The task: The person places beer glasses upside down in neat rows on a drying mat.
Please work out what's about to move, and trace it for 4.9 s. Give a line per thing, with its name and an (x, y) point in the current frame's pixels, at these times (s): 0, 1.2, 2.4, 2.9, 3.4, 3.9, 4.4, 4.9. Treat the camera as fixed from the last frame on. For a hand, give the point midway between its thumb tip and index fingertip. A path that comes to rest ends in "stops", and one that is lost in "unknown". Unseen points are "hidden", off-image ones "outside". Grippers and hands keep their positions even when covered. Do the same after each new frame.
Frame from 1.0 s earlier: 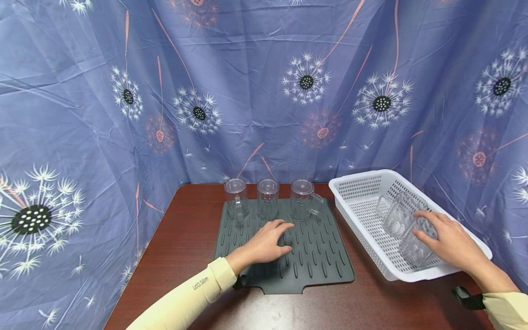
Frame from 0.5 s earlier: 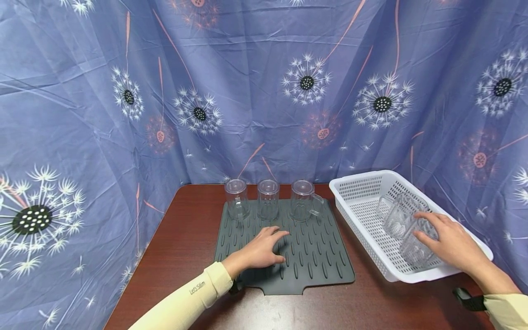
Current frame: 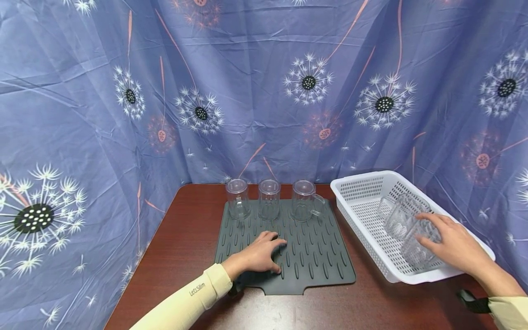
clear beer mug with handle: (421, 243) (412, 245) (392, 221) (376, 224) (361, 227) (344, 234) (331, 237) (321, 242)
right hand: (423, 228) (423, 229) (419, 206) (402, 210) (385, 214) (366, 218) (354, 223) (343, 226)

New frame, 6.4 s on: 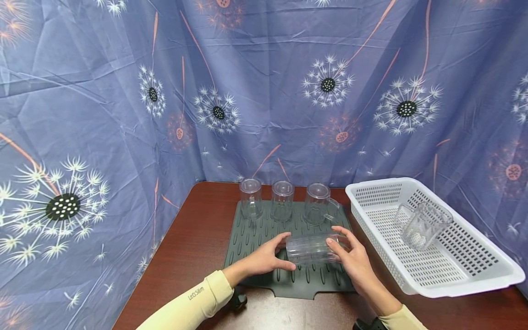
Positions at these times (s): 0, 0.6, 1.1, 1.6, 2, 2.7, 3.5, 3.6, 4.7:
clear beer mug with handle: (314, 249) (308, 246) (307, 247) (303, 245) (301, 245) (294, 243) (276, 239) (270, 239) (251, 234)
left hand: (298, 250) (298, 246) (297, 246) (291, 239) (291, 237) (287, 235) (272, 231) (268, 230) (255, 222)
right hand: (335, 233) (331, 234) (329, 234) (324, 234) (323, 237) (325, 241) (336, 238) (336, 239) (340, 239)

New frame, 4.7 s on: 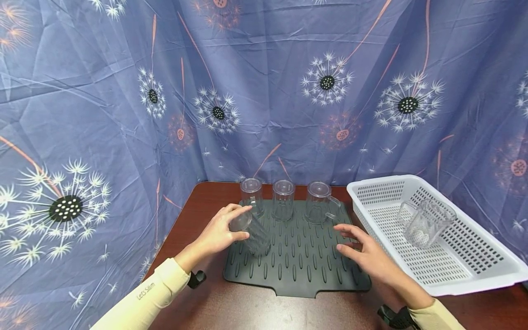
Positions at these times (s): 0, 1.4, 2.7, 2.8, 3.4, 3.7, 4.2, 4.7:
left hand: (256, 221) (259, 220) (275, 226) (279, 229) (296, 246) (300, 253) (301, 261) (301, 268)
right hand: (341, 237) (348, 235) (358, 230) (360, 230) (366, 225) (370, 222) (378, 218) (383, 214)

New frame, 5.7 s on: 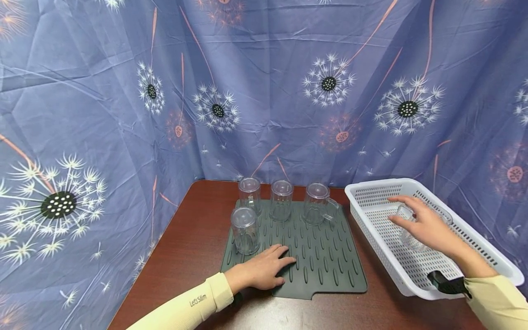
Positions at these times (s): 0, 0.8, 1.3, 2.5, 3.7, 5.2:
right hand: (394, 208) (407, 199) (413, 199) (417, 209) (419, 214) (421, 211)

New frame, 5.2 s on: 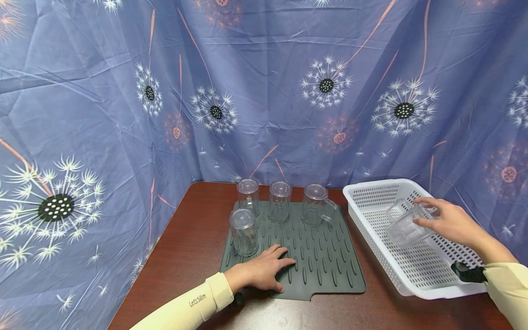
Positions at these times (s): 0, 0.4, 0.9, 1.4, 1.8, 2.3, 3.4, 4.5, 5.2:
clear beer mug with handle: (413, 225) (410, 223) (406, 218) (400, 214) (397, 212) (393, 211) (375, 214) (347, 225) (338, 230)
right hand: (418, 211) (418, 208) (421, 204) (421, 200) (419, 199) (417, 198) (400, 203) (369, 214) (360, 217)

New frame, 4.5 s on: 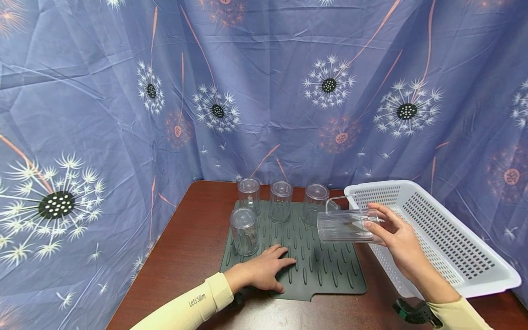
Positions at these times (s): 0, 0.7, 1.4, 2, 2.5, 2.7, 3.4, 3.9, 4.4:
clear beer mug with handle: (349, 225) (340, 230) (333, 238) (328, 244) (323, 248) (321, 248) (320, 249) (318, 244) (314, 240)
right hand: (371, 215) (362, 218) (353, 226) (350, 231) (345, 234) (343, 235) (342, 236) (342, 234) (339, 237)

